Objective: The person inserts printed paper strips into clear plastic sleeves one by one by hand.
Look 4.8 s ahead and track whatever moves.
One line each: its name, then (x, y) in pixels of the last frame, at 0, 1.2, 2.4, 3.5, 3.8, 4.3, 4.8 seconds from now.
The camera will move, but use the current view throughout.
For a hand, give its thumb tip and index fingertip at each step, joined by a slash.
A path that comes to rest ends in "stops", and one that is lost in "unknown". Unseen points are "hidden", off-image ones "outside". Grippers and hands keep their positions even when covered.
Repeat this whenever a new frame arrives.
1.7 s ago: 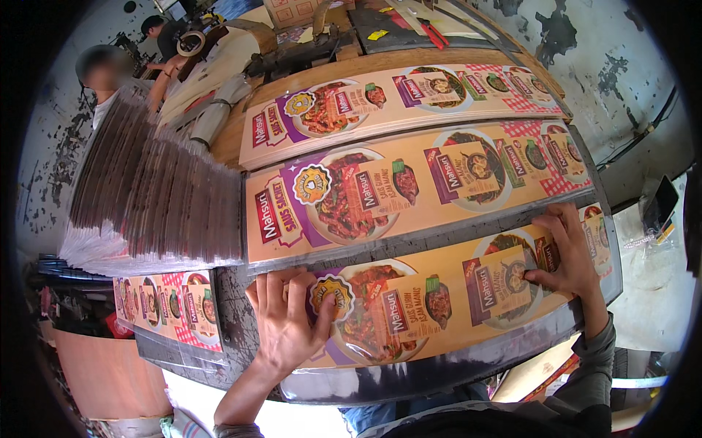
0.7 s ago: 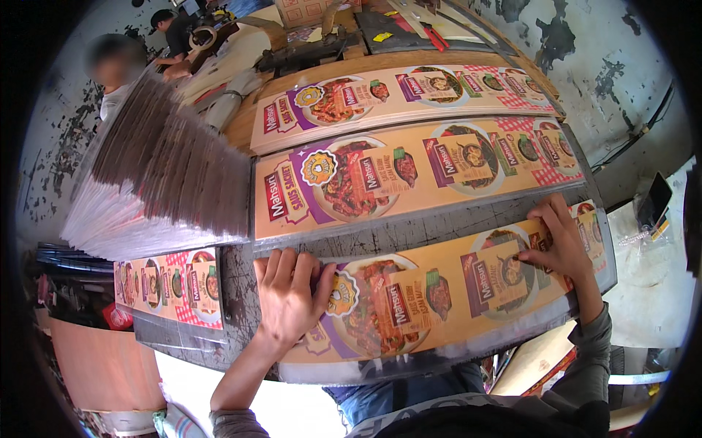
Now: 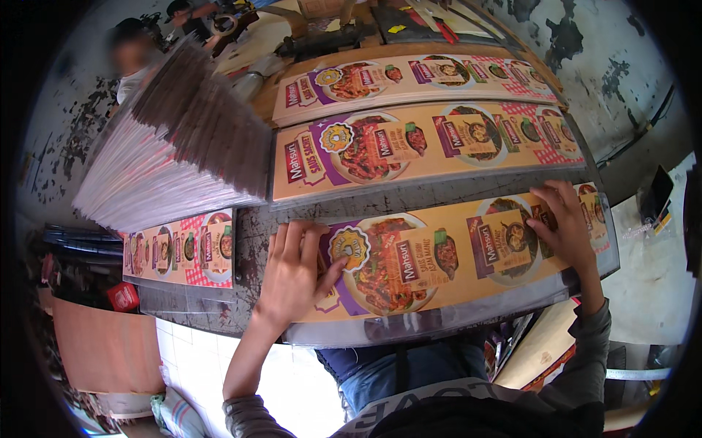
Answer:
printed Mahsuri paper strip: (455, 252) (454, 257) (456, 262) (457, 273) stops
left hand: (338, 259)/(323, 231) (347, 257)/(329, 246) (344, 257)/(330, 248) (345, 260)/(331, 251) (347, 256)/(330, 248) (345, 260)/(331, 250) (343, 249)/(329, 243)
right hand: (531, 224)/(537, 191) (544, 221)/(553, 202) (545, 214)/(555, 208) (546, 215)/(558, 209) (547, 214)/(558, 210) (548, 215)/(558, 210) (543, 208)/(555, 204)

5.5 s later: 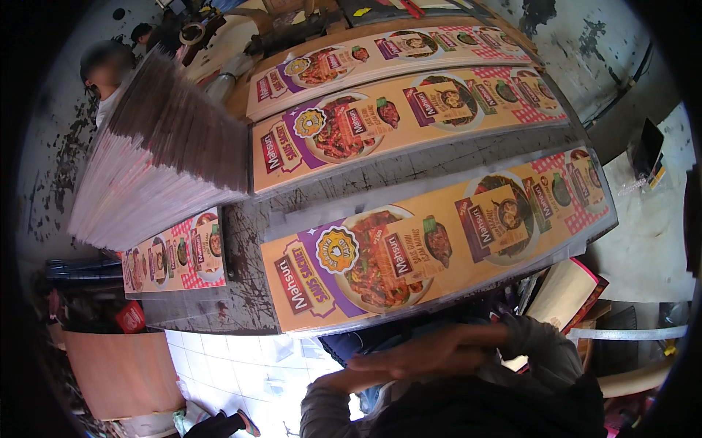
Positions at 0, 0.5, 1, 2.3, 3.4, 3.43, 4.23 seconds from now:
printed Mahsuri paper strip: (448, 238) (448, 238) (448, 238) (442, 227) (447, 223) (446, 224) (451, 208)
clear plastic sleeve: (445, 231) (445, 231) (445, 231) (439, 221) (446, 219) (445, 220) (451, 205)
left hand: (462, 354)/(476, 337) (453, 340)/(464, 324) (447, 336)/(460, 322) (265, 320)/(261, 295) (285, 341)/(285, 299) (285, 343)/(285, 300) (290, 329)/(283, 297)
right hand: (403, 368)/(363, 357) (353, 379)/(324, 354) (426, 358)/(398, 336) (416, 334)/(398, 277) (510, 274)/(531, 209) (501, 282)/(518, 214) (594, 208)/(590, 178)

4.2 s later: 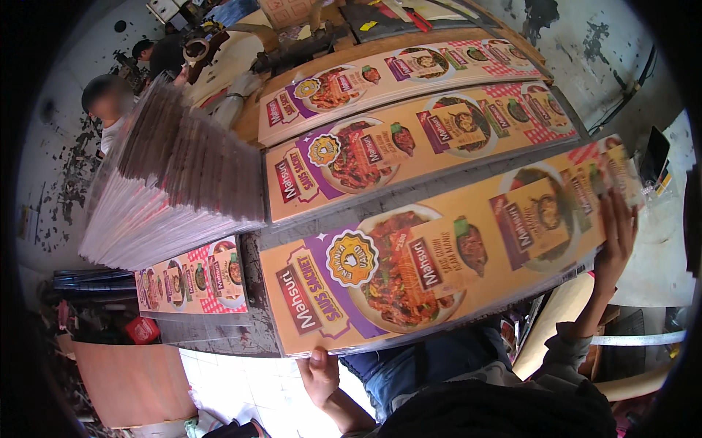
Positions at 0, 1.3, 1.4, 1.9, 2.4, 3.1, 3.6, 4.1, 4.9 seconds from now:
printed Mahsuri paper strip: (466, 243) (416, 144) (393, 125) stops
clear plastic sleeve: (466, 241) (417, 147) (393, 125) stops
printed Mahsuri paper strip: (384, 71) (384, 71) (384, 71) (393, 72) (392, 80) (420, 107) (460, 85) (341, 209) (454, 178)
clear plastic sleeve: hidden (449, 264) (449, 264) (449, 264) (449, 264) (447, 262) (449, 264) (447, 274) (444, 286)
left hand: (307, 358)/(298, 324) outside outside (443, 336)/(425, 314) (356, 282)/(324, 250) (346, 302)/(352, 297) (329, 307)/(331, 299) (333, 311)/(337, 304) (314, 286)/(302, 272)
right hand: (601, 222)/(598, 194) (534, 162)/(521, 128) (530, 161)/(518, 127) (437, 89)/(431, 60) (436, 100)/(435, 74) (471, 112)/(463, 63) (518, 73)/(533, 50) (338, 188)/(341, 141) (517, 148)/(520, 123)

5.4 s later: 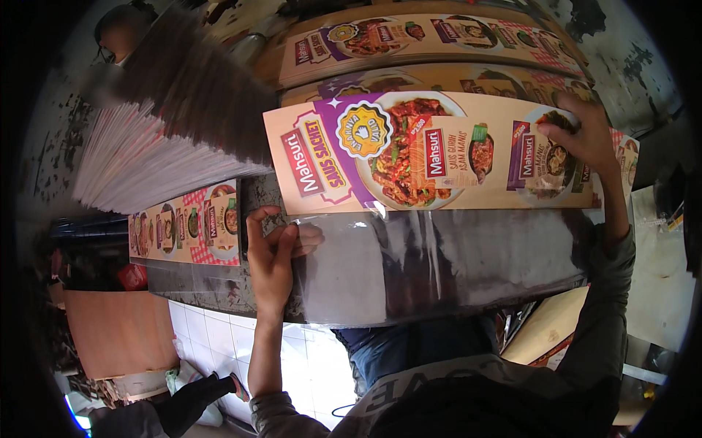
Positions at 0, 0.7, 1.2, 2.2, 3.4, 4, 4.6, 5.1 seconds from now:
printed Mahsuri paper strip: (488, 151) (483, 160) (483, 169) (478, 180) (501, 217) (526, 240) (485, 200) (496, 210)
left hand: (290, 226)/(278, 208) (288, 224)/(280, 213) (288, 222)/(282, 212) (287, 221)/(282, 219) (288, 220)/(283, 219) (296, 238)/(284, 216) (292, 230)/(276, 222) (288, 230)/(277, 225)
right hand: (541, 126)/(562, 114) (546, 134)/(546, 101) (547, 135)/(548, 111) (549, 133)/(551, 111) (539, 131)/(539, 114) (500, 136)/(526, 123) (418, 143)/(452, 122) (413, 160)/(440, 131)

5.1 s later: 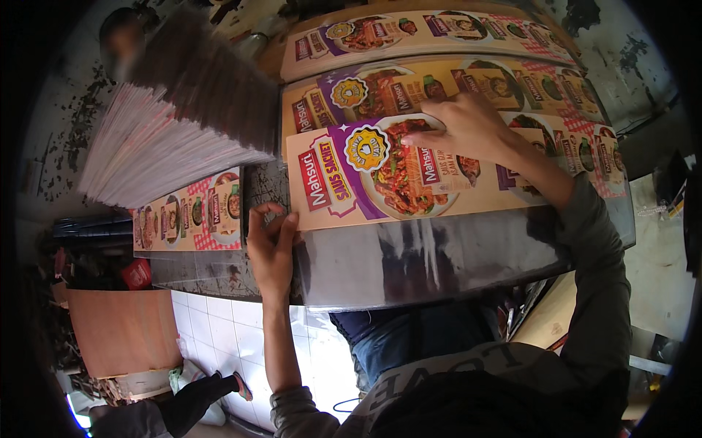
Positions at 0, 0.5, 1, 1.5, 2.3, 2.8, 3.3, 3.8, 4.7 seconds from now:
printed Mahsuri paper strip: (477, 168) (471, 158) (465, 168) (463, 177) (466, 186) (468, 197) (469, 208) stops
clear plastic sleeve: (455, 252) (472, 242) (471, 237) (469, 235) (472, 234) (472, 233) (472, 232) (473, 232) (471, 226)
left hand: (289, 215)/(278, 210) (324, 189)/(302, 156) (380, 206)/(360, 146) (362, 195)/(351, 149) (352, 190)/(340, 153) (350, 187)/(338, 155) (351, 188)/(342, 166) (352, 187)/(344, 178) (362, 206)/(353, 177)
right hand: (408, 145)/(434, 119) (543, 174)/(553, 121) (540, 192)/(555, 125) (540, 193)/(555, 127) (540, 192)/(557, 133) (540, 191)/(559, 143) (540, 192)/(560, 153) (542, 192)/(563, 160) (532, 192)/(542, 162)

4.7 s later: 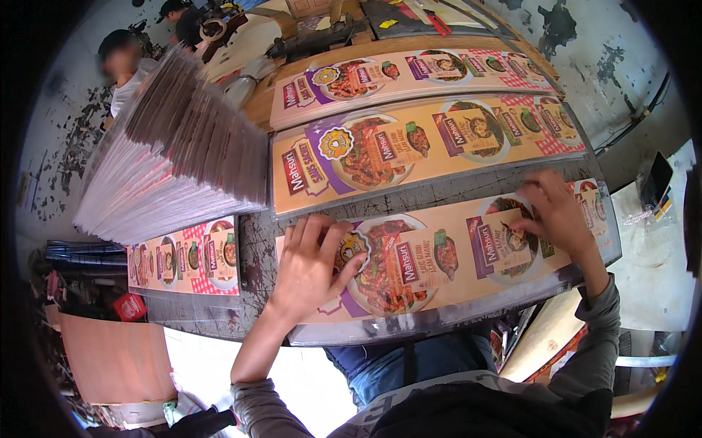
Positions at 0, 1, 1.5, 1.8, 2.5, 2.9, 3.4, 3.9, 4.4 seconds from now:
printed Mahsuri paper strip: (454, 254) (455, 257) (455, 256) (457, 263) (459, 269) (459, 271) (456, 260) (455, 259) (467, 273)
left hand: (353, 253)/(343, 227) (361, 255)/(349, 245) (358, 253)/(349, 245) (355, 250)/(351, 243) (357, 247)/(348, 239) (330, 256)/(315, 243) (315, 236)/(312, 229) (306, 237)/(291, 234) (198, 232)/(273, 222)
right hand: (515, 225)/(524, 196) (493, 228)/(509, 207) (493, 226)/(510, 208) (495, 226)/(513, 210) (494, 220)/(512, 207) (573, 202)/(584, 191) (569, 188)/(585, 184) (570, 183)/(581, 180) (606, 184)/(611, 185)

